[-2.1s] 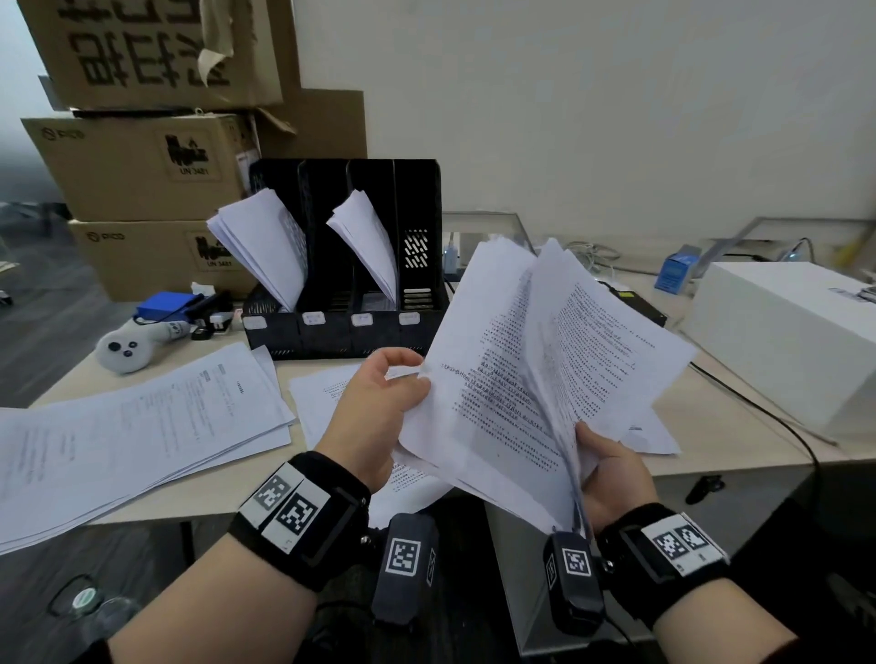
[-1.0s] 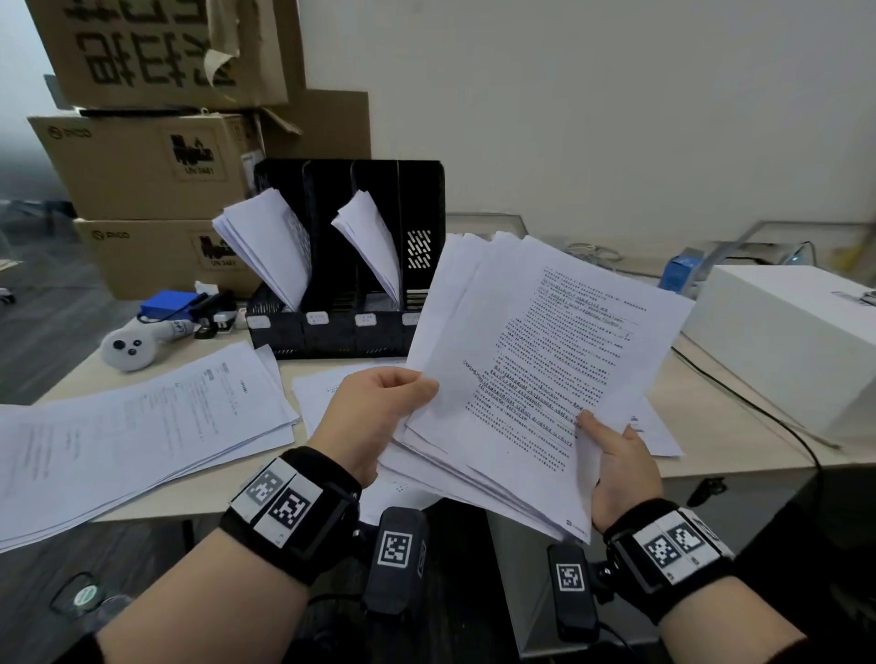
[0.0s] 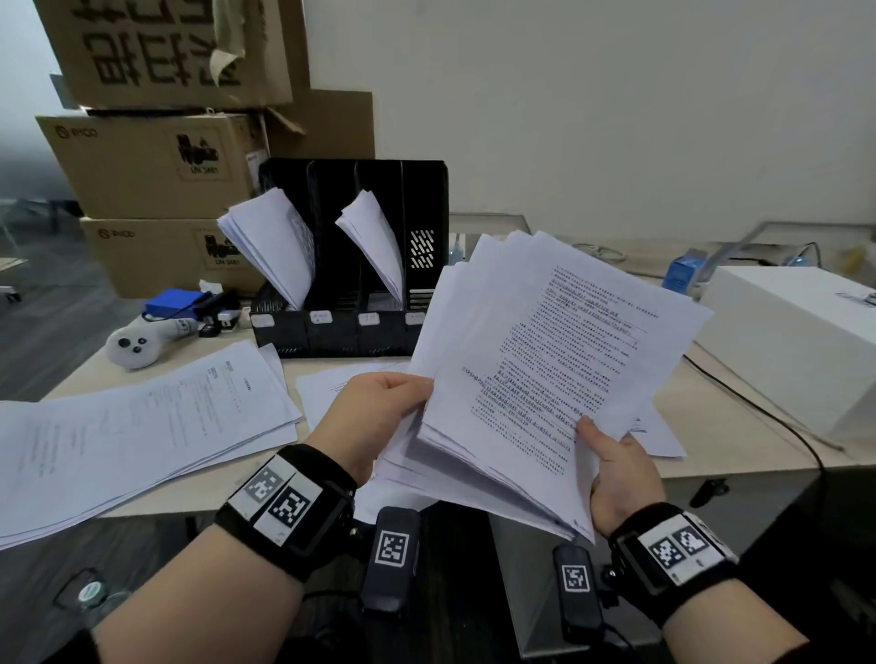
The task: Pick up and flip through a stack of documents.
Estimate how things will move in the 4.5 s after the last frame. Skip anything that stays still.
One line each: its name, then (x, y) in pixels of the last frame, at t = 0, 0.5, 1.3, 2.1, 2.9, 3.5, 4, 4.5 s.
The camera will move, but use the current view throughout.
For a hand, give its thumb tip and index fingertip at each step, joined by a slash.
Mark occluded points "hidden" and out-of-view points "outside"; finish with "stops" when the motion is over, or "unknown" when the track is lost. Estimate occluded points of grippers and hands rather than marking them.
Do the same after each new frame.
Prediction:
stack of densely printed documents: (543, 376) (536, 380) (533, 381) (521, 391) (531, 384) (505, 410) (530, 380) (515, 370)
left hand: (435, 382)/(444, 394) (439, 389)/(440, 398) (428, 367)/(434, 407) (411, 395)/(438, 373) (422, 369)/(423, 360) (413, 406)/(442, 379) (424, 374)/(424, 403) (427, 381)/(428, 388)
right hand: (576, 417)/(572, 417) (571, 413)/(575, 416) (569, 409)/(564, 410) (576, 420)/(554, 413) (576, 414)/(558, 411) (555, 432)/(533, 430) (571, 408)/(558, 413) (571, 415)/(559, 420)

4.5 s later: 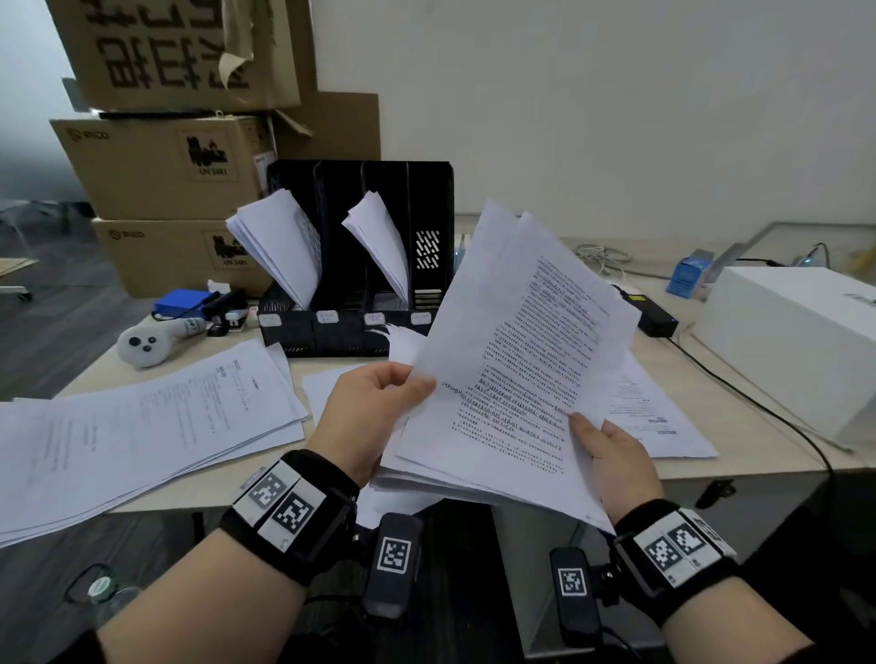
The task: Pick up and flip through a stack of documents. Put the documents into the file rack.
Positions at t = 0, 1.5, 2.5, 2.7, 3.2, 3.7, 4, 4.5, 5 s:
stack of densely printed documents: (520, 370) (483, 441) (481, 295) (463, 301) (488, 290) (510, 202) (453, 203) (424, 229) (418, 245)
left hand: (432, 380)/(434, 387) (421, 439)/(411, 439) (406, 314)/(411, 297) (416, 339)/(421, 326) (416, 330)/(412, 319) (427, 434)/(418, 396) stops
right hand: (576, 415)/(564, 419) (542, 446)/(531, 431) (517, 356)/(511, 345) (508, 358)/(503, 345) (520, 328)/(511, 328) (519, 254)/(519, 246) (476, 245)/(472, 237) (434, 267)/(434, 258) (432, 292)/(449, 294)

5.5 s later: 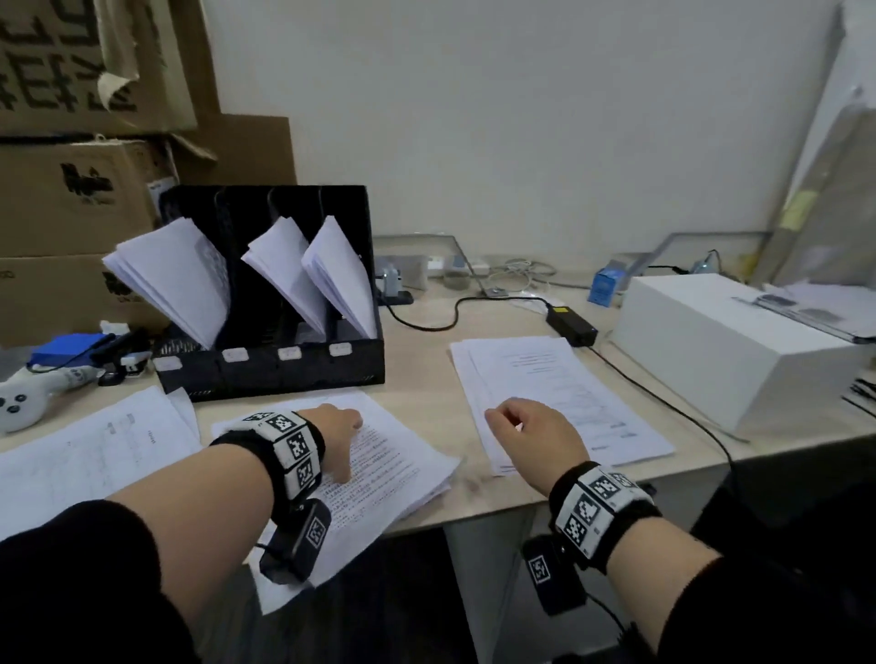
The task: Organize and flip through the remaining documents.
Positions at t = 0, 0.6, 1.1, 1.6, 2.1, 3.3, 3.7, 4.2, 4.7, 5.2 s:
stack of printed worksheets: (554, 390) (532, 405) (537, 407) (553, 416) (601, 418) (432, 374) (368, 413) (398, 416) (392, 434) (366, 440)
left hand: (347, 473)/(357, 422) (515, 452)/(495, 415) (558, 507)/(528, 446) (569, 471)/(558, 477) (652, 448)/(639, 470) (335, 369)/(356, 376) (235, 413)/(260, 417) (245, 443)/(262, 416) (238, 402)/(263, 398) (227, 404)/(241, 390)
right hand: (490, 412)/(502, 436) (625, 445)/(622, 424) (630, 464)/(639, 443) (672, 470)/(625, 483) (604, 476)/(640, 430) (479, 404)/(477, 386) (405, 427)/(402, 423) (439, 436)/(435, 416) (432, 467)/(432, 438) (416, 485)/(413, 432)

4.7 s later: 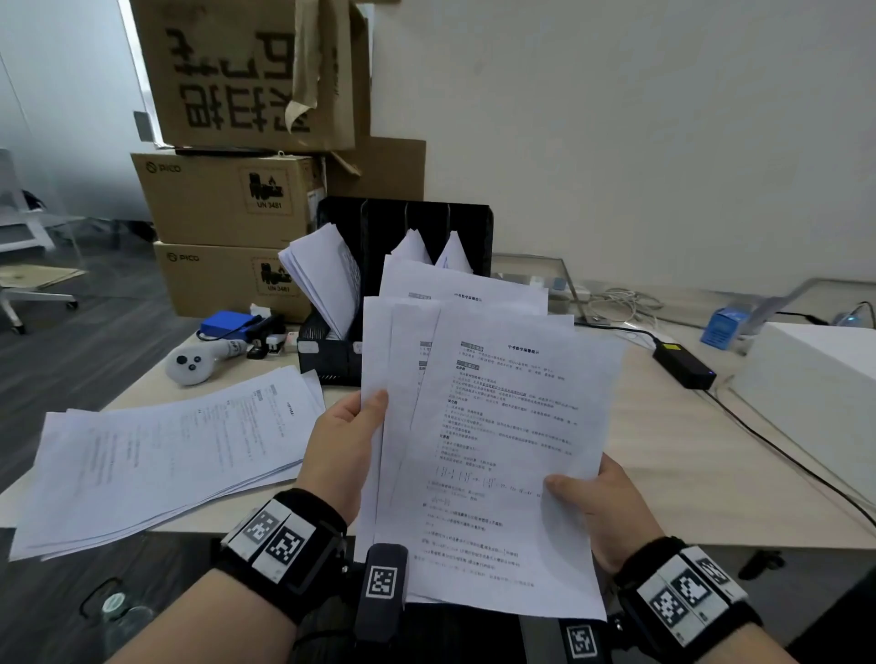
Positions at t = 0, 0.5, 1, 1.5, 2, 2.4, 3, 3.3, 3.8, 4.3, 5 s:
stack of printed worksheets: (493, 445) (468, 446) (474, 446) (477, 450) (476, 453) (469, 419) (429, 363) (438, 362) (437, 405) (469, 395) (344, 371)
left hand: (384, 390)/(402, 390) (373, 390)/(385, 379) (370, 369)/(396, 368) (375, 357)/(404, 367) (389, 378)/(401, 369) (399, 384)/(400, 363) (372, 367)/(376, 356) (313, 369)/(292, 340) (341, 435)/(340, 416) (374, 425)/(385, 428) (229, 352)/(248, 365)
right hand: (542, 483)/(543, 454) (532, 497)/(528, 446) (542, 445)/(523, 450) (536, 483)/(527, 470) (537, 471)/(530, 464) (522, 446)/(519, 435) (508, 432)/(505, 413) (548, 381)/(544, 387) (517, 402)/(519, 392) (523, 412)/(520, 404) (393, 362)/(386, 284)

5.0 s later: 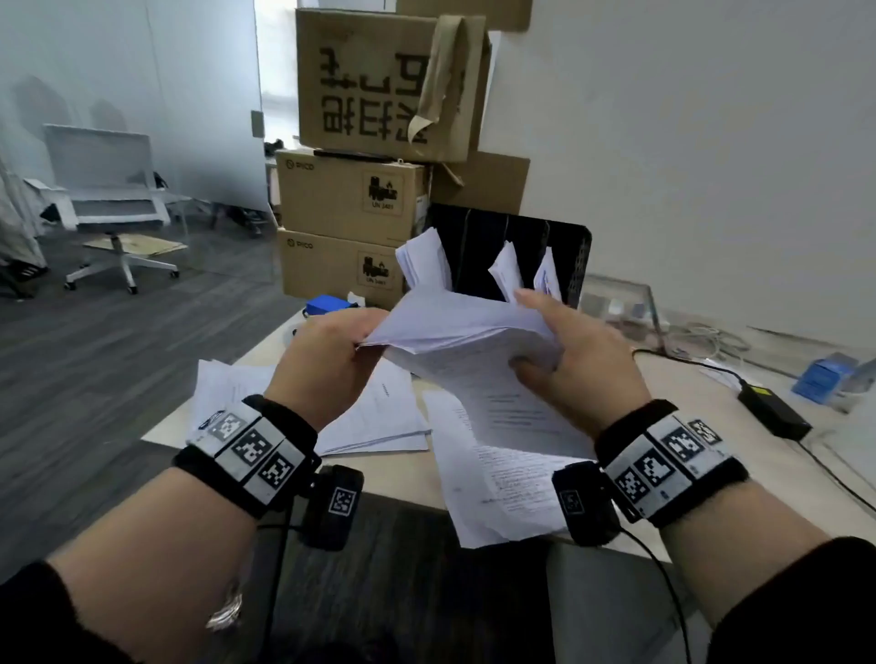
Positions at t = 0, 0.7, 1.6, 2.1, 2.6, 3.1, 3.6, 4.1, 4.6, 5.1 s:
stack of printed worksheets: (472, 359) (381, 375) (289, 415) (289, 432) (348, 397) (435, 342) (438, 414) (429, 304) (463, 362) (460, 392)
stack of printed worksheets: (349, 411) (349, 411) (240, 439) (228, 454) (334, 406) hidden hidden hidden hidden hidden
left hand: (382, 328)/(393, 341) (192, 436)/(158, 449) (236, 471)/(247, 459) (251, 475)/(286, 491) (241, 446)/(235, 424) (358, 337)/(369, 323) (382, 362)/(397, 354) (387, 341)/(388, 330) (373, 368)/(329, 327) (375, 392)/(370, 363)
right hand: (515, 357)/(517, 288) (414, 408)/(410, 408) (336, 443)/(324, 481) (337, 475)/(336, 460) (409, 444)/(396, 421) (483, 408)/(474, 390) (505, 394)/(493, 381) (507, 390)/(510, 379) (535, 389)/(529, 389) (531, 418)/(529, 416)

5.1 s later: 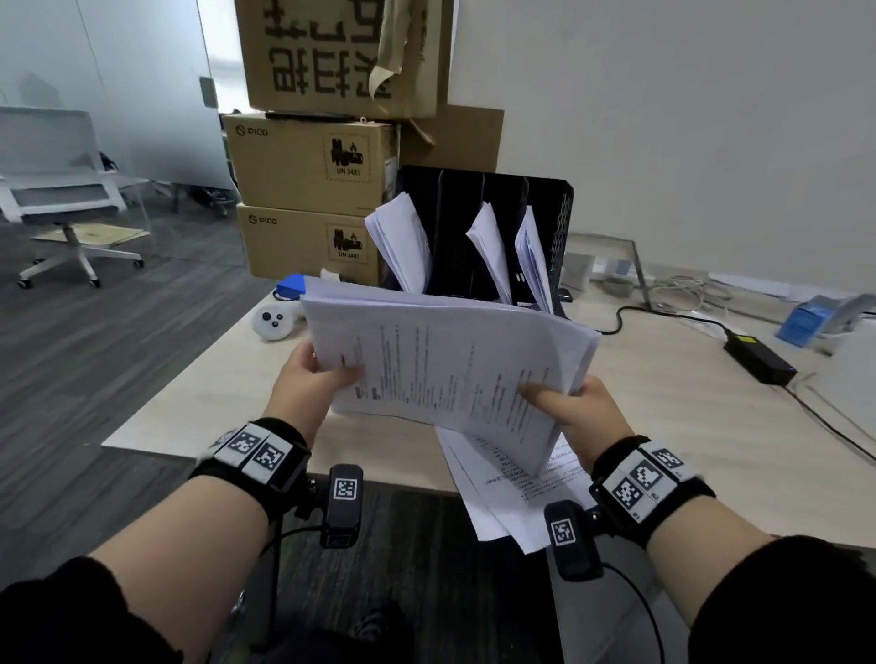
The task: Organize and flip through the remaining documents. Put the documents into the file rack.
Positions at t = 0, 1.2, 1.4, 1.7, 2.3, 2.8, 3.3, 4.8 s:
stack of printed worksheets: (445, 367) (461, 349) (444, 326) (431, 308) (433, 351) (511, 216) (478, 205) (454, 255)
left hand: (355, 374)/(348, 344) (358, 333)/(369, 328) (344, 277)/(353, 283) (327, 217)/(342, 222) (384, 269)/(373, 225) (414, 353)/(400, 327) (459, 322)/(465, 319) (497, 458)/(457, 406)
right hand: (521, 388)/(519, 387) (524, 378)/(522, 376) (538, 347)/(532, 323) (539, 316)/(531, 280) (480, 328)/(471, 351) (533, 242)/(524, 234) (497, 216)/(496, 191) (573, 475)/(572, 445)

